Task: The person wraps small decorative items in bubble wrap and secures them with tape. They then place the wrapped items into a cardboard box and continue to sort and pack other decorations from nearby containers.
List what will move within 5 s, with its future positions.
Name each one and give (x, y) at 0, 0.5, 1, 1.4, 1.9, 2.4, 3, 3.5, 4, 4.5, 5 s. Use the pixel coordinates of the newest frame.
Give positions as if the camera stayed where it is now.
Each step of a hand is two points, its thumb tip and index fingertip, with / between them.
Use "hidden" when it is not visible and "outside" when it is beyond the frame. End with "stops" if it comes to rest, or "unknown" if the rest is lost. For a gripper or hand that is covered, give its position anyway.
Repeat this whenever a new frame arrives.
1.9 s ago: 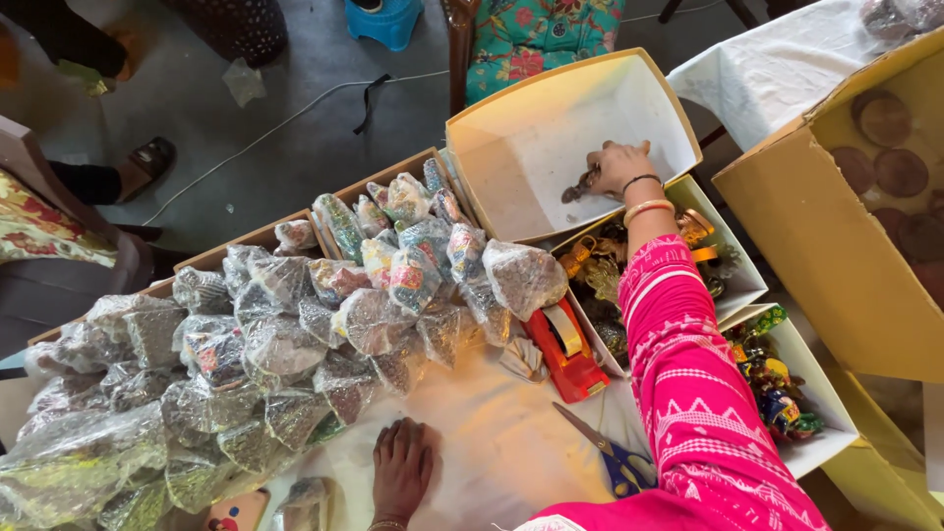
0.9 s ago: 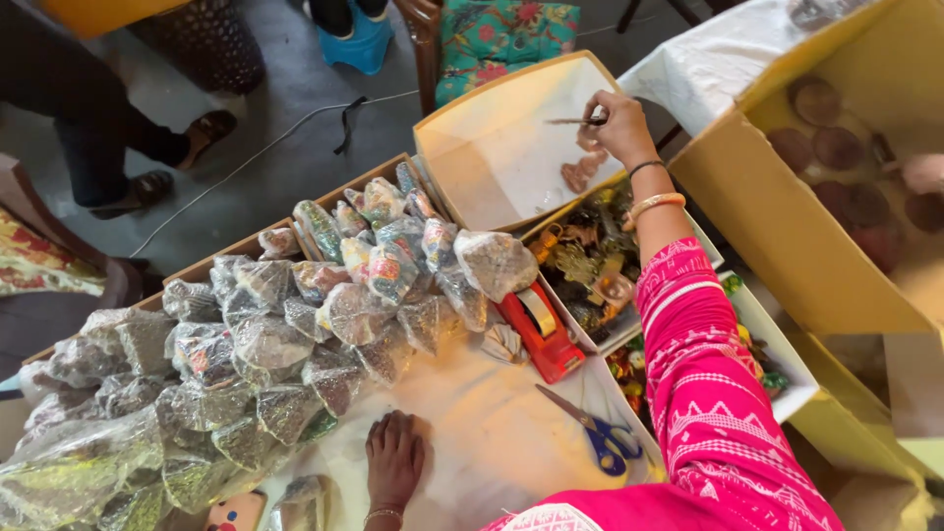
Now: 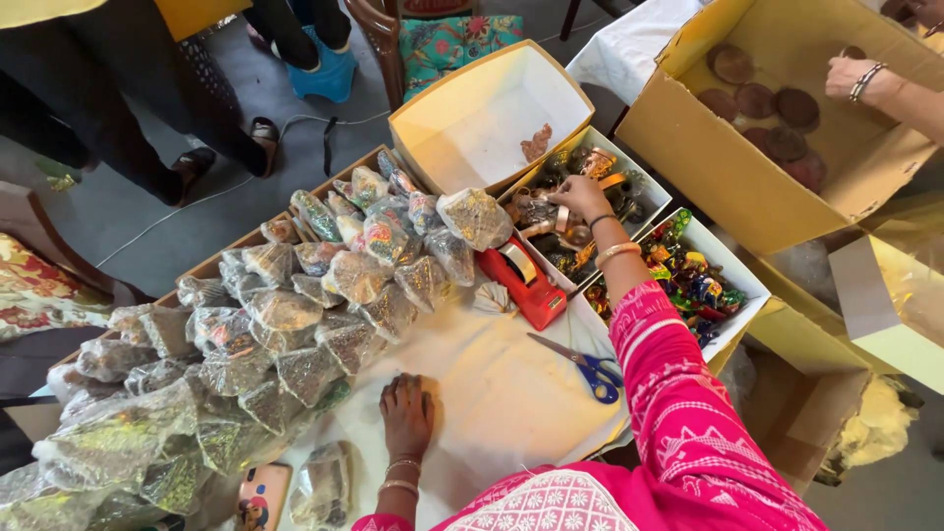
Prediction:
copper figurine: (535, 142) (535, 142) (532, 145) (549, 130) (550, 220) (535, 205) stops
bubble-wrapped brown figurine: (475, 218) (475, 218) (475, 218) (475, 218) (475, 218) (455, 212) (465, 130) (416, 128) (407, 135) stops
right hand: (549, 198)/(562, 196) (560, 143)/(572, 143) (534, 129)/(534, 124) (569, 117)/(571, 114) (562, 202)/(562, 193) (452, 247)/(456, 183) (473, 152)/(479, 96) (422, 154)/(424, 113) (422, 150)/(420, 91) (444, 275)/(445, 221) (464, 275)/(450, 235)

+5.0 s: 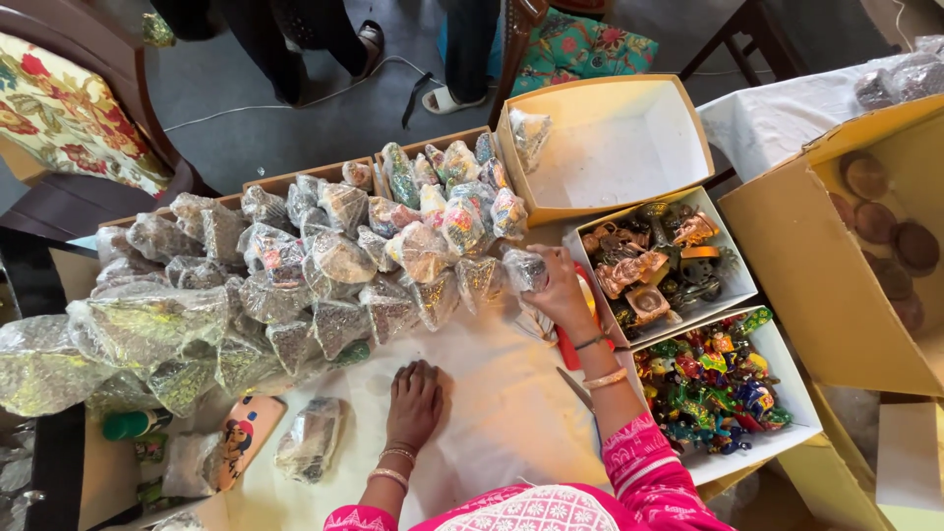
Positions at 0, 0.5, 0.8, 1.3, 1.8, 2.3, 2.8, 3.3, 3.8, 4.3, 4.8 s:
bubble-wrapped brown figurine: (525, 270) (558, 267) (595, 170) (547, 170) (540, 175) (548, 177) stops
bubble-wrapped colourful figurine: (509, 214) (509, 214) (509, 214) (509, 214) (509, 214) (509, 214) (513, 206) (503, 174) (487, 186) (494, 189) (494, 189)
right hand: (523, 294)/(529, 250) (570, 290)/(575, 236) (593, 189)/(614, 141) (547, 177)/(561, 145) (538, 184)/(546, 158) (501, 219)/(516, 194) (504, 223)/(520, 190) (493, 194)/(509, 161) (490, 200)/(502, 171) (526, 277)/(537, 262) (468, 305)/(484, 256)

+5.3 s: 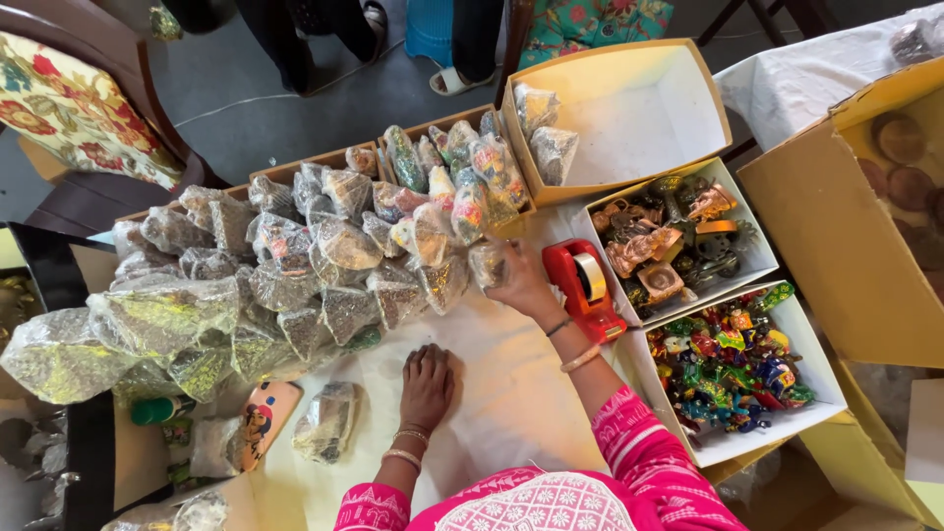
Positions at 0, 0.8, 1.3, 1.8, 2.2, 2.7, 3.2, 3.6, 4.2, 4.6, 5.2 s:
bubble-wrapped brown figurine: (488, 264) (516, 272) (637, 129) (576, 100) (556, 106) (574, 110) stops
bubble-wrapped pale figurine: (423, 236) (424, 233) (422, 232) (422, 228) (419, 234) (428, 235) (427, 232) (427, 237) (430, 245) (430, 243) (445, 231)
left hand: (449, 374)/(444, 349) (478, 257)/(483, 236) (471, 256)/(482, 231) (468, 256)/(481, 228) (468, 259)/(481, 232) (443, 251)/(453, 221) (468, 269)/(473, 239) (471, 267)/(473, 233) (435, 282)/(431, 258) (436, 315)/(430, 290) (443, 257)/(446, 219)
right hand: (486, 290)/(489, 234) (517, 295)/(520, 239) (625, 150)/(654, 106) (573, 112)/(583, 78) (554, 115)/(559, 81) (520, 202)/(519, 191) (476, 234)/(477, 198) (472, 222)/(460, 201) (492, 243)/(491, 206) (478, 265)/(483, 254) (442, 310)/(461, 253)

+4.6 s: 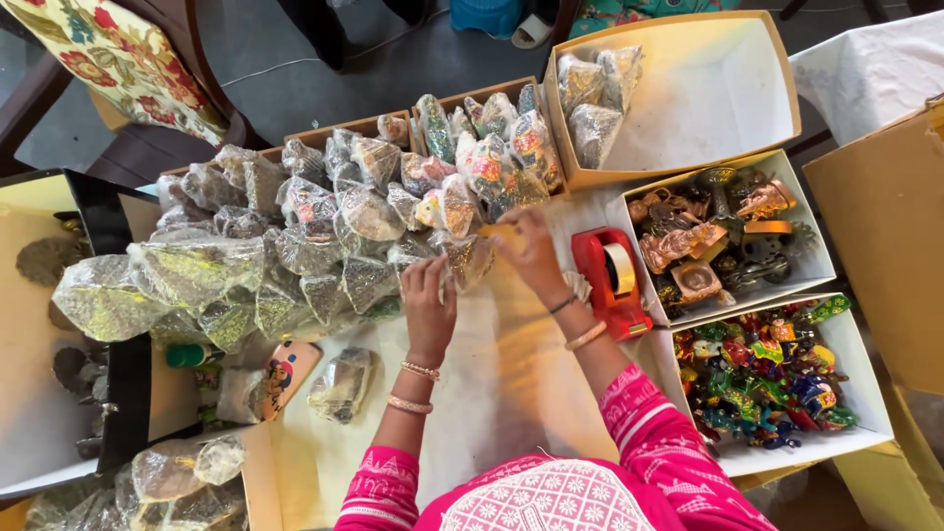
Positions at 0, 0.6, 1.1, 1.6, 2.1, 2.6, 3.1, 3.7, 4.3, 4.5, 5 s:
loosely bubble-wrapped brown figurine: (468, 258) (472, 251) (538, 249) (673, 91) (634, 135) (635, 124) (629, 129) (628, 129) (663, 124) (680, 124) (558, 291)
bubble-wrapped pale figurine: (450, 207) (466, 195) (466, 199) (462, 198) (464, 197) (465, 199) (463, 200) (463, 202) (459, 203) stops
left hand: (448, 280)/(444, 255) (462, 222)/(468, 182) (466, 218)/(462, 182) (464, 212)/(458, 182) (466, 211)/(460, 182) (470, 228)/(465, 185) (466, 223)/(461, 181) (466, 224)/(460, 183) (458, 220)/(460, 187) (462, 222)/(458, 187) (463, 233)/(460, 184)
right hand: (498, 234)/(504, 222) (458, 276)/(482, 220) (544, 283)/(570, 220) (662, 114)/(713, 69) (625, 154)/(652, 112) (621, 153)/(643, 94) (630, 145)/(626, 117) (623, 144)/(624, 104) (661, 134)/(675, 102) (687, 133)/(700, 101) (579, 298)/(574, 268)

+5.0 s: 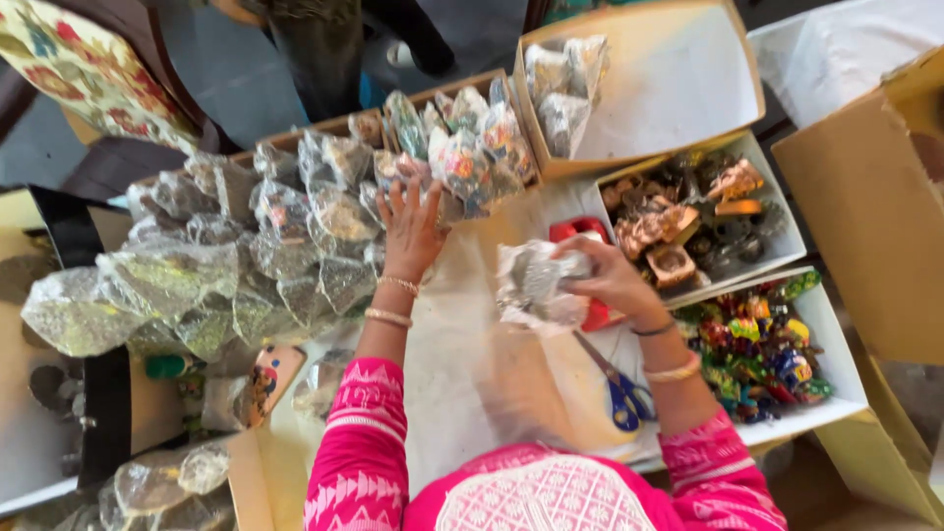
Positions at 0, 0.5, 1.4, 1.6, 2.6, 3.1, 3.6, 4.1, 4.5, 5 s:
loosely bubble-wrapped brown figurine: (543, 283) (513, 307) (505, 314) (504, 315) (508, 320) (529, 323) (541, 318) (530, 322) (518, 318) (514, 317)
bubble-wrapped pale figurine: (437, 204) (438, 200) (440, 230) (444, 241) stops
left hand: (445, 229)/(439, 181) (443, 235)/(449, 197) (462, 251)/(466, 246) (483, 271)/(483, 254) (501, 296)/(491, 273) (521, 334)/(532, 323) (534, 337)/(535, 333) (519, 325)/(532, 299) (502, 317)/(513, 304) (500, 322)/(509, 307)
right hand: (563, 289)/(556, 259) (523, 305)/(517, 274) (519, 307)/(510, 289) (519, 306)/(511, 288) (516, 324)/(525, 280) (530, 329)/(531, 298) (544, 322)/(547, 305) (536, 317)/(539, 302) (524, 310)/(527, 302) (514, 316)/(519, 292)

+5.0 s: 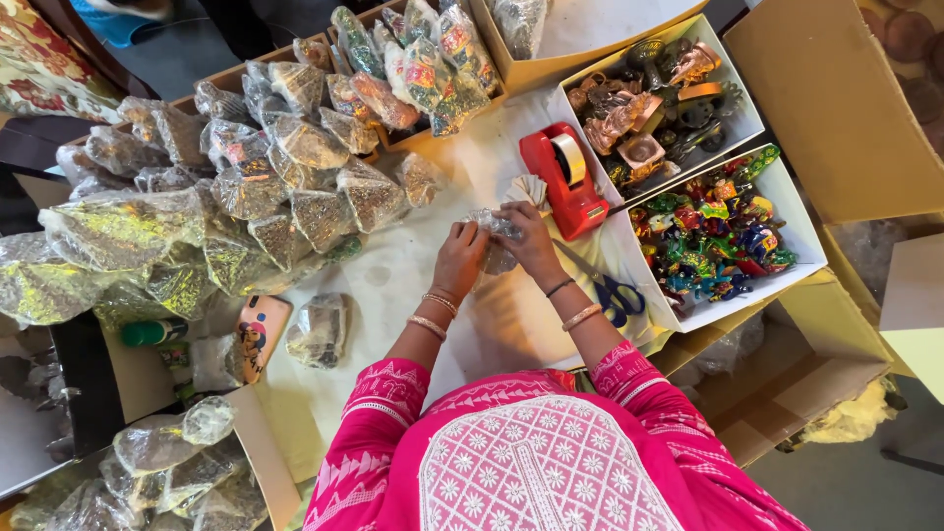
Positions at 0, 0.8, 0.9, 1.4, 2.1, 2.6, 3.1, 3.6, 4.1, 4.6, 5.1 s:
left hand: (480, 247)/(487, 230) (490, 265)/(495, 243) (494, 266)/(498, 243) (477, 254)/(466, 226) (492, 266)/(494, 250) (496, 267)/(498, 250) (493, 252)/(500, 233) (497, 259)/(511, 238) (491, 252)/(498, 233) (499, 253)/(498, 236) (491, 252)/(497, 235)
right hand: (493, 238)/(494, 214) (498, 224)/(495, 208) (495, 226)/(495, 208) (489, 223)/(491, 210) (495, 222)/(495, 212) (490, 227)/(497, 213) (507, 232)/(509, 209) (527, 256)/(528, 234) (514, 236)/(518, 229) (513, 230)/(512, 225) (508, 226)/(508, 199)

